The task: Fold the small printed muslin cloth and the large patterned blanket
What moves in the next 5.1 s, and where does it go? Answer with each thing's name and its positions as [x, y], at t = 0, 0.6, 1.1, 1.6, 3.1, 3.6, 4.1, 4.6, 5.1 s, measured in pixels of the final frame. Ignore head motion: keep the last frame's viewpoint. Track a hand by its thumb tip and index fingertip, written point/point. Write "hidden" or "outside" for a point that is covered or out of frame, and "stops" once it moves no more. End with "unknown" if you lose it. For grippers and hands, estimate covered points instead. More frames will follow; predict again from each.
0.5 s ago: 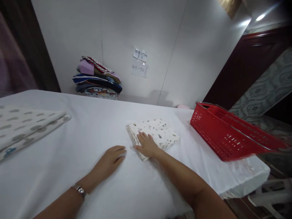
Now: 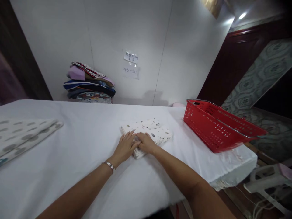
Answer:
left hand: [138, 143]/[137, 134] [137, 146]/[135, 138] [137, 147]/[135, 139] [136, 147]/[134, 139] [138, 147]/[138, 140] [133, 145]/[134, 147] [137, 150]/[137, 154] [137, 150]/[136, 154] [137, 148]/[135, 155]
right hand: [136, 142]/[133, 136] [154, 131]/[155, 126] [134, 127]/[137, 121] [129, 124]/[131, 120] [166, 131]/[171, 129] [146, 151]/[143, 149] [145, 149]/[143, 151] [143, 155]/[140, 152] [145, 153]/[142, 151]

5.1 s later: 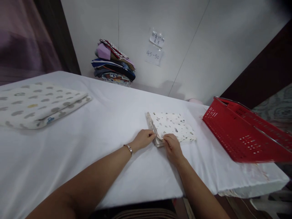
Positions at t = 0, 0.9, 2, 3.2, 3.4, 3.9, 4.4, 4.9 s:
left hand: [155, 135]/[152, 140] [155, 135]/[152, 140] [146, 117]/[148, 114] [151, 111]/[152, 109] [162, 121]/[162, 117] [160, 125]/[160, 120] stops
right hand: [164, 141]/[160, 139] [162, 143]/[158, 141] [160, 146]/[158, 142] [159, 146]/[157, 143] [159, 145]/[157, 143] [171, 131]/[169, 126] [175, 123]/[178, 118] [152, 115]/[152, 112]

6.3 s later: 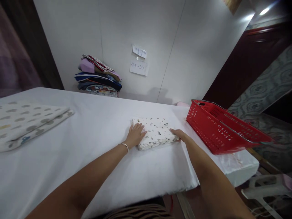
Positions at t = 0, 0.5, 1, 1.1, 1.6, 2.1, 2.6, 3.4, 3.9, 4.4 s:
left hand: [146, 133]/[145, 128] [138, 145]/[143, 140] [142, 144]/[144, 143] [143, 143]/[145, 143] [144, 141]/[145, 145] [144, 143]/[145, 145] [144, 144]/[144, 147] [151, 155]/[153, 143] [145, 133]/[144, 127] [144, 134]/[143, 128]
right hand: [170, 130]/[172, 134] [170, 139]/[172, 144] [162, 143]/[160, 144] [160, 145]/[158, 146] [160, 145]/[160, 148] [160, 146]/[159, 148] [161, 147]/[158, 148] [154, 138]/[152, 135] [147, 144]/[147, 136] [160, 130]/[163, 125]

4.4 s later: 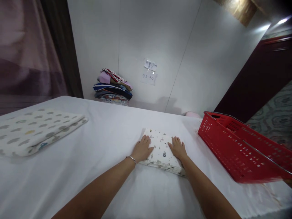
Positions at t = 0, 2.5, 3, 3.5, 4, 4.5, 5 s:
small printed muslin cloth: [162, 150] [155, 153] [150, 154] stops
left hand: [152, 148]/[151, 140] [137, 142]/[134, 145] [129, 131]/[126, 135] [126, 138]/[122, 138] [127, 138]/[124, 138] [127, 137]/[127, 135] [137, 155]/[136, 158]
right hand: [169, 144]/[173, 138] [176, 145]/[176, 142] [167, 153]/[171, 154] stops

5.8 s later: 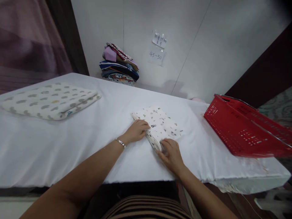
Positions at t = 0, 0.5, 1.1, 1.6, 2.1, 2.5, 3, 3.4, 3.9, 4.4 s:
left hand: [145, 131]/[151, 130] [146, 133]/[151, 133] [145, 133]/[150, 133] [143, 130]/[148, 129] [142, 129]/[145, 129] [142, 130]/[146, 128] [141, 129]/[145, 127] [136, 123]/[143, 121] [136, 122]/[141, 123] [135, 114]/[134, 117]
right hand: [158, 151]/[159, 142] [157, 146]/[159, 145] [156, 146]/[157, 148] [155, 143]/[156, 144] [154, 143]/[155, 143] [151, 137]/[152, 137] [150, 139]/[150, 139] stops

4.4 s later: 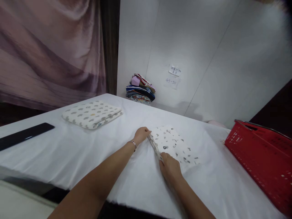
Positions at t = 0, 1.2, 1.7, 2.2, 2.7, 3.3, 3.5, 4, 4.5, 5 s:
left hand: [150, 132]/[149, 134] [149, 132]/[147, 134] [148, 132]/[147, 131] [157, 139]/[156, 142] [155, 139]/[153, 142] [154, 139]/[152, 140] stops
right hand: [163, 161]/[161, 159] [163, 161]/[160, 157] [162, 161]/[159, 158] [162, 161]/[159, 157] [166, 145]/[162, 146] [154, 132]/[157, 127] [157, 130]/[159, 124] [161, 128]/[165, 125] [168, 135]/[169, 130] [172, 143]/[174, 137]

